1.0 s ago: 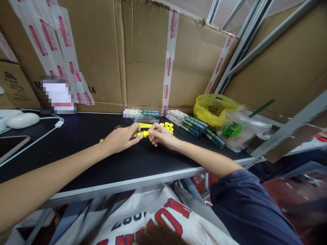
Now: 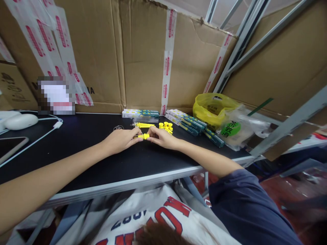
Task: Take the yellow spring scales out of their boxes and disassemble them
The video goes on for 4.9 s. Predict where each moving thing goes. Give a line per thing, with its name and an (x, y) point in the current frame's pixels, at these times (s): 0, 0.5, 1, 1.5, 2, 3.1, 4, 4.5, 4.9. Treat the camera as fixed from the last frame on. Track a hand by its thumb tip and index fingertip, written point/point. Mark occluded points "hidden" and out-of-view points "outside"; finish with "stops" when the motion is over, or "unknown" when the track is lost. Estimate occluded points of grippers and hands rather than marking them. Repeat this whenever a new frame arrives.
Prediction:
right hand: (147, 140)/(149, 138) (148, 136)/(151, 139) (147, 138)/(150, 138) (148, 140)/(150, 139) (148, 133)/(153, 142) (149, 133)/(151, 143) (149, 141)/(150, 140) (147, 134)/(151, 142) (147, 136)/(150, 139)

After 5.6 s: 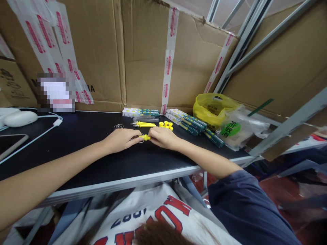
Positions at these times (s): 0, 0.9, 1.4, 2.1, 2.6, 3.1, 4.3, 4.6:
yellow round adjustment knob: (149, 137) (150, 133) (150, 136) (149, 133) (148, 133) (148, 133) (149, 131) (150, 129)
yellow end cap: (146, 137) (146, 134) (145, 136) (145, 133) (146, 134) (146, 134) (145, 131) (144, 131)
left hand: (143, 139)/(140, 140) (143, 137)/(141, 134) (143, 138)/(139, 139) (142, 136)/(140, 134) (143, 136)/(141, 136) (143, 136)/(141, 136) (142, 134)/(140, 133) (142, 134)/(139, 133)
right hand: (150, 139)/(150, 139) (148, 135)/(151, 136) (149, 140)/(150, 137) (148, 136)/(150, 135) (149, 137)/(150, 135) (149, 137)/(150, 136) (149, 134)/(151, 133) (151, 130)/(152, 131)

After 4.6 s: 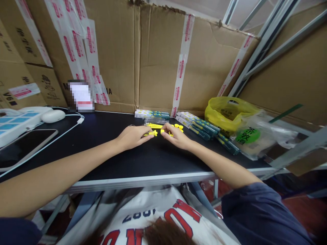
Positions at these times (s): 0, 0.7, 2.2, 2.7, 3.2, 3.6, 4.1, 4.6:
yellow round adjustment knob: (162, 131) (170, 133) stops
left hand: (152, 136)/(150, 135) (152, 138)/(149, 136) (151, 135)/(154, 129) (150, 138)/(153, 131) (150, 138)/(154, 131) (149, 137)/(152, 130) (151, 141)/(153, 135) (152, 142)/(152, 138)
right hand: (162, 132)/(163, 133) (185, 134)/(186, 133) (154, 139)/(154, 139) (154, 142)/(159, 142) (156, 143)/(160, 143) (158, 140)/(159, 141) (155, 139)/(158, 141) (155, 141)/(158, 142)

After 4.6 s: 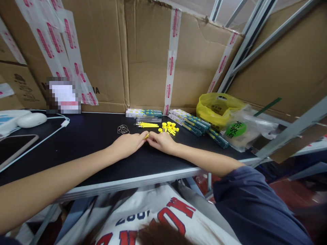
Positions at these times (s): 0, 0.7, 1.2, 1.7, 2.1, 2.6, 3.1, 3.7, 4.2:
left hand: (145, 141)/(145, 136) (145, 135)/(144, 130) (146, 136)/(145, 133) stops
right hand: (148, 140)/(151, 141) (152, 133)/(153, 132) (149, 133)/(151, 132) (149, 133)/(150, 133) (148, 133)/(147, 134) stops

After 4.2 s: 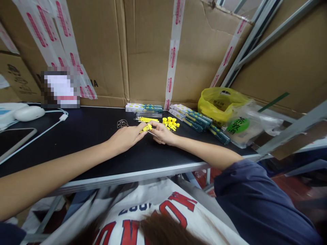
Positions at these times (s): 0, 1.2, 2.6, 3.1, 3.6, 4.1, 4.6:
yellow spring scale body: (143, 131) (140, 128) (140, 134) (141, 134) (120, 131) (117, 127) (125, 131)
yellow end cap: (148, 127) (147, 126) (148, 131) (149, 132) (138, 116) (135, 111) (142, 121)
left hand: (145, 133)/(144, 129) (148, 130)/(144, 132) (150, 133)/(141, 140) (152, 135)/(146, 139) (138, 117)/(135, 124) (137, 115)/(132, 119) (142, 126)/(139, 129)
right hand: (147, 128)/(148, 130) (148, 132)/(153, 136) (147, 132)/(146, 132) (147, 131)/(147, 131) (145, 127)/(144, 127) (125, 119)/(126, 123) (144, 122)/(144, 124)

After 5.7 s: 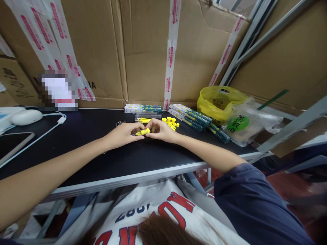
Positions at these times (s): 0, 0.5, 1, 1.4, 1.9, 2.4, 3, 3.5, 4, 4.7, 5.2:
yellow spring scale body: (137, 134) (136, 132) (136, 131) (136, 131) (132, 137) (103, 140) stops
yellow end cap: (147, 131) (147, 130) (149, 127) (151, 125) (151, 126) (149, 127) (148, 129) (148, 128) (169, 115) (178, 120) (177, 121)
right hand: (146, 136)/(148, 129) (147, 136)/(150, 128) (149, 133)/(152, 126) (150, 126)/(152, 122) (150, 126)/(151, 123) (149, 128)/(151, 124) (147, 132)/(150, 127) (148, 131)/(151, 126) (168, 117)/(169, 114) (178, 121)/(177, 118) (176, 119)/(178, 114)

